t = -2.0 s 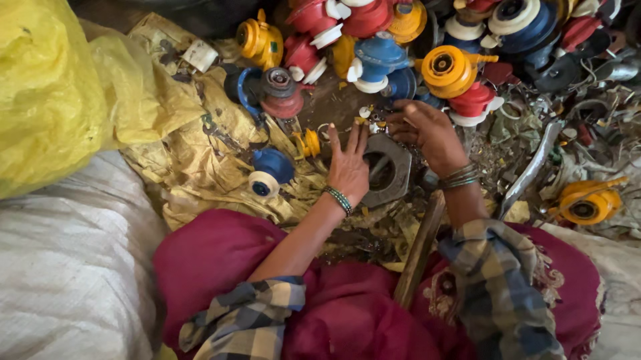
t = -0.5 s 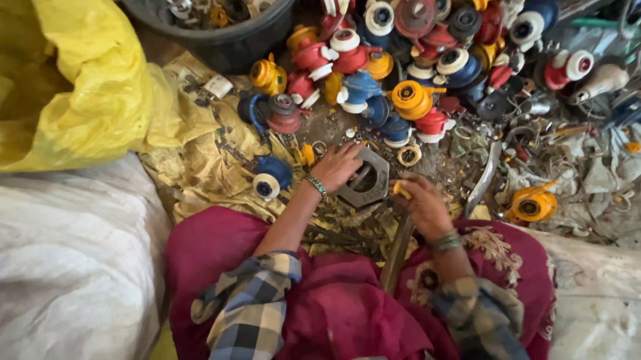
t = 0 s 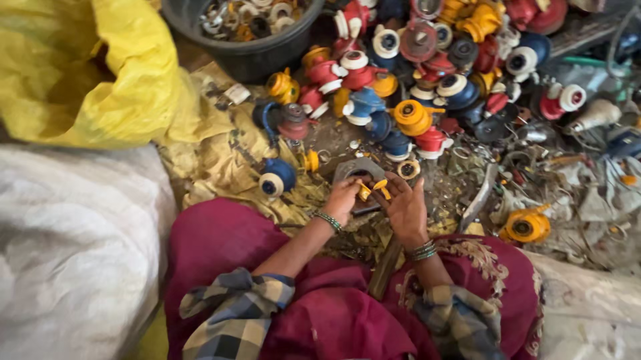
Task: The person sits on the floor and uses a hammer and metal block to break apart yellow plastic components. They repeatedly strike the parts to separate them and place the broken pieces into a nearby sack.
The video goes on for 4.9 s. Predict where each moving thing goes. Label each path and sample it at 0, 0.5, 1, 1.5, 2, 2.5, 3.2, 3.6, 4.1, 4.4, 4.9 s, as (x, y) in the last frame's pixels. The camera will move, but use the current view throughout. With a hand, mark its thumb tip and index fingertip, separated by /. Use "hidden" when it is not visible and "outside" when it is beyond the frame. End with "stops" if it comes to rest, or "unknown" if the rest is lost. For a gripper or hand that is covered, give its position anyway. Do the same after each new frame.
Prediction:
yellow plastic regulator part with metal core: (311, 161) (311, 161) (311, 161) (317, 161) (323, 161) (324, 159) (383, 183) (392, 182) (387, 193) (384, 188) (381, 189)
small yellow plastic fragment: (364, 190) (350, 189) hidden hidden hidden hidden hidden hidden hidden hidden hidden
small yellow plastic fragment: (382, 187) (353, 191) hidden hidden hidden hidden hidden hidden hidden hidden hidden
left hand: (360, 177)/(368, 179) (346, 169)/(352, 179) (93, 4)/(48, 12) (319, 166)/(314, 156) (320, 152)/(321, 147) (322, 170)/(324, 149) (370, 196)/(394, 163) (386, 213)/(394, 155) (386, 216)/(385, 171) (387, 209)/(379, 169) (387, 196)/(377, 171)
right hand: (421, 179)/(387, 175) (381, 209)/(376, 182) (401, 188)/(400, 174) (400, 194)/(400, 188) (374, 197)/(375, 186) (375, 198)/(374, 192) (372, 197)/(397, 170) (406, 188)/(395, 171) (402, 200)/(385, 183) (403, 191)/(380, 187) (392, 191)/(379, 188)

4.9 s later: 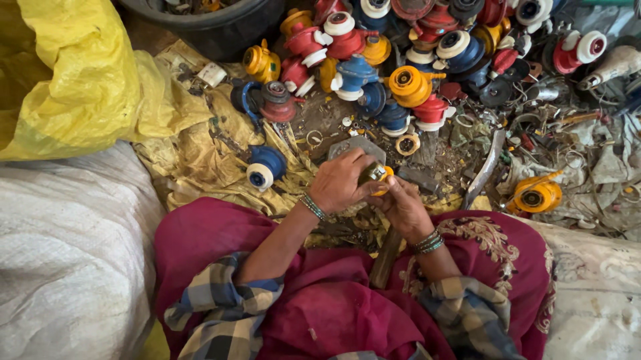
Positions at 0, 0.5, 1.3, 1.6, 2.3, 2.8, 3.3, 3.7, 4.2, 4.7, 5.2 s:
yellow plastic regulator part with metal core: (380, 179) (375, 182) (372, 173) (396, 175) (403, 178) (397, 178) (387, 177) (383, 180) (378, 181) (378, 179) (383, 182)
metal pliers: (334, 235) (334, 235) (334, 235) (334, 235) (340, 240) (347, 206) (343, 207) (344, 207) (345, 216) (341, 209) (345, 209)
left hand: (386, 189)/(374, 158) (385, 183)/(376, 150) (373, 177)/(365, 140) (317, 209)/(316, 208) (329, 236)/(316, 225) (338, 214)/(344, 195) (345, 212)/(346, 200) (348, 212)/(343, 207) (348, 217)/(338, 211) stops
right hand: (392, 177)/(378, 174) (392, 172)/(370, 176) (383, 177)/(374, 166) (416, 171)/(391, 161) (421, 171)/(396, 158) (397, 185)/(403, 154) (382, 188)/(396, 157) (379, 189)/(393, 159) (389, 190)/(384, 163) (380, 191)/(389, 158) (380, 197)/(394, 157)

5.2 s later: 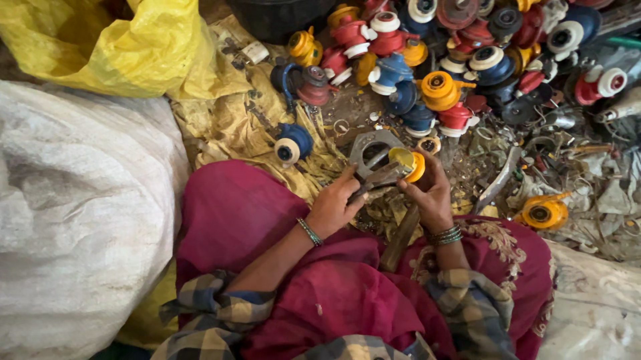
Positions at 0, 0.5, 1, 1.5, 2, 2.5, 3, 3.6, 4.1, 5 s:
yellow plastic regulator part with metal core: (409, 164) (418, 162) (415, 157) (385, 160) (390, 177) (421, 197) (424, 188) (418, 187) (423, 180) (413, 138)
hammer with wooden handle: (406, 228) (406, 228) (406, 228) (406, 228) (406, 228) (406, 228) (406, 228) (406, 228) (406, 228) (418, 220)
metal pliers: (372, 181) (372, 186) (361, 177) (364, 184) (363, 193) (363, 203) (361, 205) (362, 203) (360, 197) (338, 151)
left hand: (364, 196)/(357, 190) (354, 197)/(349, 190) (349, 187)/(342, 185) (355, 195)/(348, 189) (351, 203)/(347, 195) (356, 215)/(351, 201) (358, 216)/(338, 209) (358, 214)/(335, 221) (357, 209)/(338, 216) (330, 165)/(318, 161)
right hand: (399, 184)/(416, 149) (412, 190)/(431, 154) (409, 191)/(423, 151) (405, 194)/(413, 153) (401, 200)/(409, 163) (393, 203)/(396, 172) (395, 203)/(399, 175) (399, 199)/(403, 181) (395, 195)/(408, 174) (409, 216)/(400, 218)

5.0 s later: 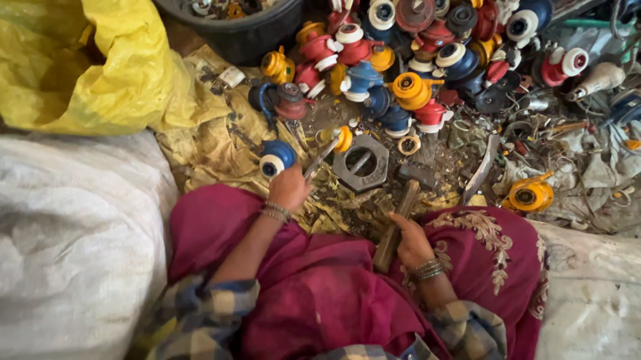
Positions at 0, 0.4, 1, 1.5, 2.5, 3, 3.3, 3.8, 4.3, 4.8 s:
yellow plastic regulator part with metal core: (340, 139) (328, 141) (309, 145) (299, 143) (309, 142) (311, 141) (288, 126) (288, 126) (288, 126) (297, 142)
hammer with wooden handle: (401, 218) (403, 213) (372, 168) (432, 135) (381, 159) (361, 163) (424, 153) (403, 217) (389, 221) (389, 221)
metal pliers: (317, 162) (321, 165) (325, 168) (324, 167) (329, 163) (329, 166) (327, 165) (304, 152) (281, 138) (298, 136)
left hand: (311, 176)/(300, 174) (319, 177)/(308, 184) (312, 184)/(311, 186) (311, 184)/(311, 187) (317, 188)/(315, 192) (317, 187)/(315, 192) (321, 185)/(315, 188) (308, 158)/(306, 174) (292, 147)/(289, 150) (305, 147)/(306, 148)
right hand: (394, 215)/(386, 219) (395, 213)/(395, 216) (364, 202)/(385, 184) (395, 181)/(426, 165) (376, 200)/(395, 187) (362, 193)/(381, 175) (407, 184)/(432, 167) (396, 214)/(397, 212) (354, 169)/(349, 154) (317, 163)/(311, 145)

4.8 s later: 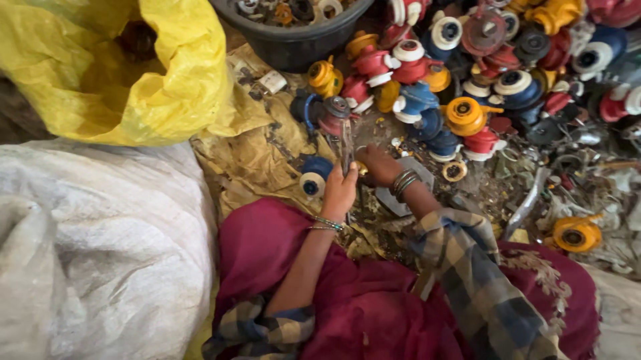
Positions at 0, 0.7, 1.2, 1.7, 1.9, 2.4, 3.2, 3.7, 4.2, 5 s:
yellow plastic regulator part with metal core: (361, 168) (466, 190) (464, 194) (418, 171) (418, 171) (420, 185) (453, 185) (456, 190) (448, 190) (431, 189)
metal pliers: (347, 150) (399, 176) (400, 196) (402, 199) (383, 186) (385, 177) (399, 187) (407, 200) (407, 197) (393, 195)
left hand: (354, 164)/(352, 163) (399, 195)/(404, 195) (402, 211)/(392, 214) (398, 215)/(385, 216) (386, 195)/(376, 208) (390, 186)/(388, 200) (400, 205)/(390, 195) (408, 218)/(401, 215) (408, 214)/(403, 204) (383, 208)/(372, 205)
right hand: (358, 177)/(353, 157) (467, 185)/(448, 177) (462, 190)/(449, 181) (457, 188)/(455, 187) (439, 185)/(442, 178) (406, 190)/(425, 175) (467, 178)/(443, 177) (470, 173)/(439, 183) (456, 179)/(435, 187) (466, 197)/(448, 196)

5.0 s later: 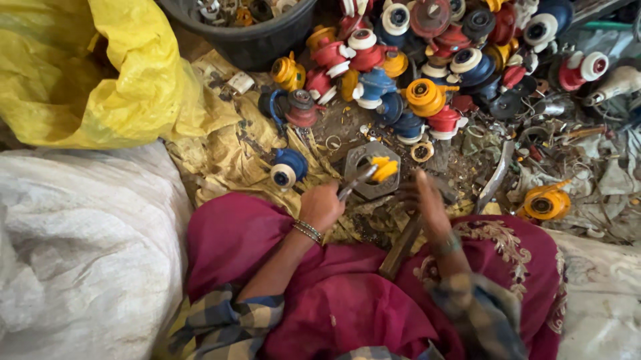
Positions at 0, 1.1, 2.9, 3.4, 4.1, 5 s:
yellow plastic regulator part with metal core: (381, 169) (366, 168) (364, 169) (365, 168) (365, 164) (403, 167)
hammer with wooden handle: (410, 233) (403, 193) (420, 195) (530, 174) (417, 183) (391, 235)
metal pliers: (355, 182) (351, 184) (352, 182) (353, 182) (353, 177) (373, 181)
left hand: (346, 195)/(337, 194) (338, 199)/(333, 193) (337, 194)/(333, 191) (338, 196)/(335, 192) (339, 196)/(335, 190) (348, 183)/(350, 177)
right hand: (423, 176)/(411, 178) (387, 227)/(411, 204) (419, 222)/(418, 211) (454, 217)/(493, 207) (401, 216)/(418, 202) (429, 173)/(410, 167)

